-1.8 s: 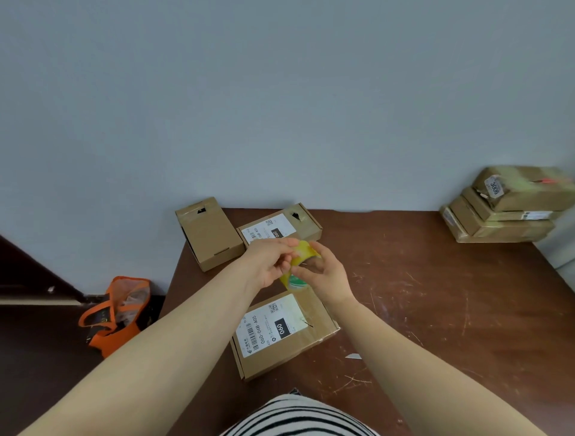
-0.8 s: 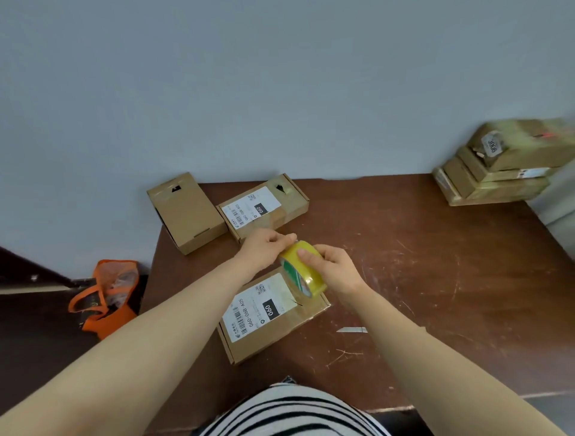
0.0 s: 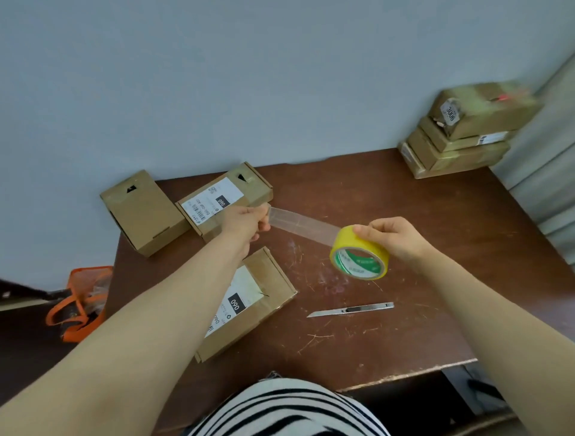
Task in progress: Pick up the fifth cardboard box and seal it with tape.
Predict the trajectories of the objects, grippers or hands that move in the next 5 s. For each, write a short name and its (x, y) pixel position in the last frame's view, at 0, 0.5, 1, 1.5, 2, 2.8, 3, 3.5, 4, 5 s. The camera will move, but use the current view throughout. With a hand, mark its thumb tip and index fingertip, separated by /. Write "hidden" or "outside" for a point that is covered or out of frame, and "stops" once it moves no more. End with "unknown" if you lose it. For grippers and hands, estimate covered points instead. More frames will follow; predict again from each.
yellow tape roll: (359, 253) (396, 262) (384, 248) stops
metal utility knife: (352, 309) (352, 309) (352, 309) (347, 311) (356, 293) (339, 284) (337, 280) hidden hidden hidden
strip of clear tape: hidden hidden hidden hidden hidden (296, 248) (297, 243) (283, 244) (243, 239) (248, 254)
left hand: (268, 204)/(268, 216) (295, 234)/(298, 241) (292, 247)/(295, 247) (298, 250)/(301, 249) (299, 249)/(299, 250) (290, 237)/(295, 242) (294, 237)/(295, 240) (270, 227)/(273, 236) (224, 229)/(228, 235) (228, 254)/(229, 263)
right hand: (350, 227)/(368, 244) (372, 241)/(383, 245) (342, 275)/(334, 244) (351, 318)/(346, 301) (355, 302)/(351, 296) (340, 287)/(342, 291) (338, 285)/(342, 278) (293, 245)/(295, 250) (258, 231)/(259, 236) (262, 237)/(265, 241)

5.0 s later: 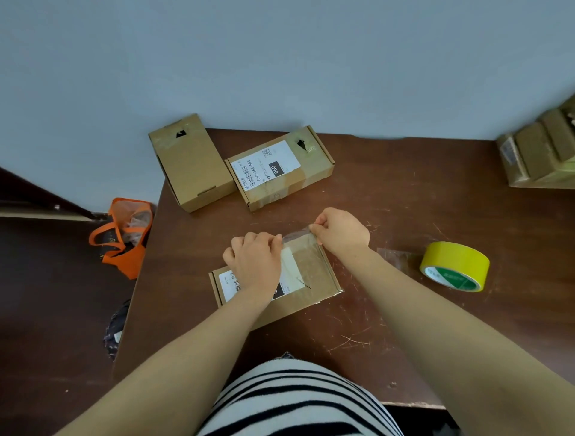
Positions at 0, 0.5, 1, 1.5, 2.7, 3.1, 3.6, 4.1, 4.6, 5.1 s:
cardboard box with white 060 label: (276, 280) (276, 280) (276, 280) (276, 280) (276, 280) (276, 280) (276, 280) (274, 307) (273, 305) (274, 316)
strip of clear tape: (296, 236) (296, 237) (301, 236) (303, 228) (308, 254) (312, 256) (319, 262) (326, 281) hidden hidden
left hand: (275, 232)/(273, 240) (275, 236)/(270, 240) (278, 220)/(280, 232) (277, 212)/(284, 225) (305, 231)/(299, 228) (314, 235)/(315, 234) (317, 243)/(316, 238) (326, 279)/(326, 273) (321, 250)/(309, 251) (332, 238)/(310, 255)
right hand: (315, 221)/(317, 226) (314, 223)/(320, 225) (320, 224)/(325, 229) (324, 218)/(328, 223) (320, 256)/(322, 257) (322, 256)/(321, 259) (330, 271)/(341, 284) (330, 284)/(329, 277) (333, 287)/(329, 277) (335, 294)/(327, 279)

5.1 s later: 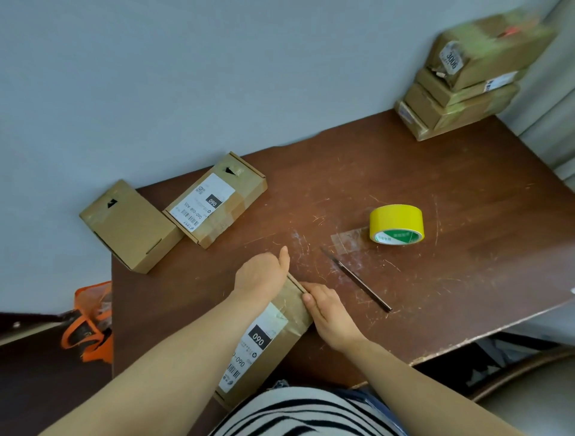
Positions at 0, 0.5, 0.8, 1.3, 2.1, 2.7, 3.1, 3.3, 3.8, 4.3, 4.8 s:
yellow tape roll: (396, 225) (396, 225) (396, 225) (396, 225) (396, 225) (397, 225) (388, 231) (388, 232) (390, 233) (385, 237) (389, 272)
cardboard box with white 060 label: (257, 337) (249, 341) (243, 340) (237, 337) (246, 323) (256, 311) stops
left hand: (283, 243)/(272, 267) (290, 235)/(269, 273) (282, 229)/(272, 259) (278, 223)/(267, 254) (263, 228)/(264, 244) (256, 225)/(260, 233) (250, 218)/(259, 229) (247, 222)/(253, 239) (261, 227)/(263, 219) (298, 213)/(322, 243) (305, 217)/(302, 216)
right hand: (303, 293)/(294, 283) (294, 284)/(288, 273) (286, 280)/(284, 266) (284, 273)/(281, 260) (288, 265)/(285, 261) (355, 220)/(367, 210) (367, 221)/(361, 213) unknown

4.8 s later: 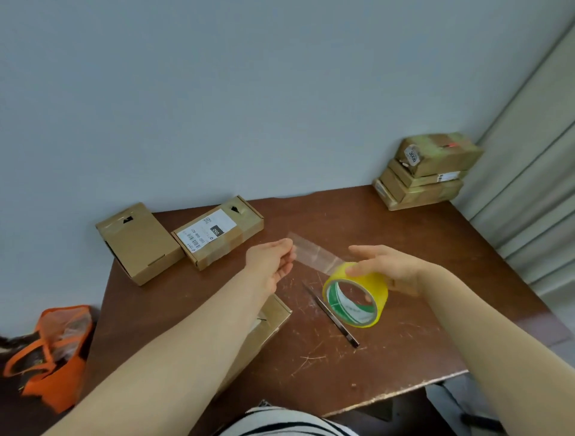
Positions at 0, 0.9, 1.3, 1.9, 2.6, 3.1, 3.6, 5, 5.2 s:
yellow tape roll: (355, 295) (395, 294) (387, 270) (369, 272) stops
metal utility knife: (332, 317) (332, 317) (332, 317) (321, 296) (338, 290) (332, 280) (304, 296) stops
strip of clear tape: hidden hidden hidden hidden hidden hidden (295, 268) (279, 294) (269, 308)
left hand: (294, 244)/(292, 243) (291, 253)/(289, 252) (291, 265)/(284, 260) (294, 262)/(290, 265) (290, 266)/(291, 265) (289, 265)/(290, 265) (289, 260)/(290, 260) (262, 337)/(260, 298) (242, 286)/(250, 293)
right hand: (343, 275)/(339, 255) (369, 269)/(382, 264) (343, 251)/(350, 251) (320, 299)/(326, 290) (336, 298)/(326, 307) (325, 298)/(323, 304) (323, 277)/(317, 277) (287, 308)/(289, 313) (278, 315)/(281, 319)

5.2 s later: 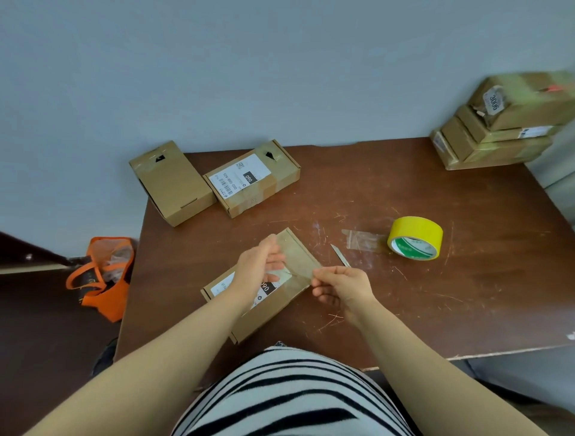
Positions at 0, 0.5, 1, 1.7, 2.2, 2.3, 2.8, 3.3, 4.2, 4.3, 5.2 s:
strip of clear tape: (303, 264) (292, 274) (293, 276) (297, 280) (301, 284) (301, 286) hidden hidden hidden hidden hidden
left hand: (276, 240)/(283, 247) (277, 254)/(278, 252) (278, 251)/(278, 258) (305, 306)/(299, 249) (284, 305)/(301, 252) (284, 311)/(304, 256) (319, 278)/(303, 253) (302, 284)/(311, 255) (301, 284)/(291, 252) (301, 286)/(291, 255) (309, 293)/(291, 245)
right hand: (311, 272)/(314, 277) (302, 278)/(306, 282) (303, 278)/(306, 286) (302, 281)/(305, 286) (305, 284)/(323, 272) (307, 284)/(323, 273) (331, 262)/(321, 254) (322, 265)/(314, 257) (316, 264)/(310, 256) (316, 266)/(310, 258) (387, 226)/(388, 226)

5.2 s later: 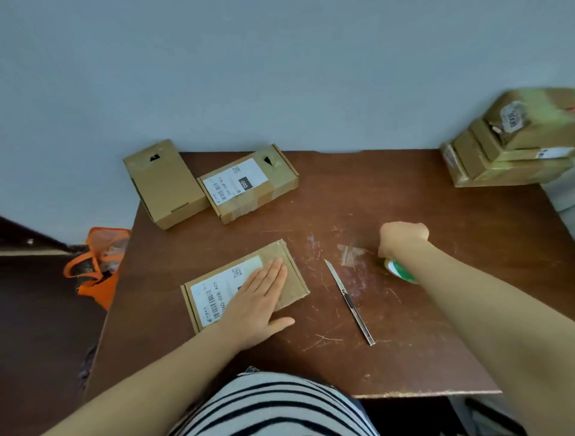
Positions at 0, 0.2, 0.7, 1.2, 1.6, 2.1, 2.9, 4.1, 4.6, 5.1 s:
yellow tape roll: (403, 266) (402, 266) (424, 271) (408, 280) (403, 333) (327, 367) (307, 369) (337, 362) (338, 360) (341, 366)
cardboard box with white 060 label: (244, 292) (245, 291) (261, 299) (255, 302) stops
left hand: (295, 313)/(281, 260) (284, 320)/(259, 252) (295, 325)/(276, 259) (303, 278)/(308, 280) (340, 265)/(345, 285) (285, 254)/(279, 242) (255, 244)/(240, 229) (256, 255)/(258, 243) (277, 254)/(277, 254) (288, 256)/(272, 258)
right hand: (384, 246)/(386, 245) (381, 252)/(381, 244) (390, 266)/(400, 259) (378, 247)/(379, 249) (370, 272)/(373, 286) (309, 313)/(319, 307) (298, 325)/(299, 329) (299, 326)/(295, 346) (300, 330)/(295, 346) (306, 339)/(300, 353)

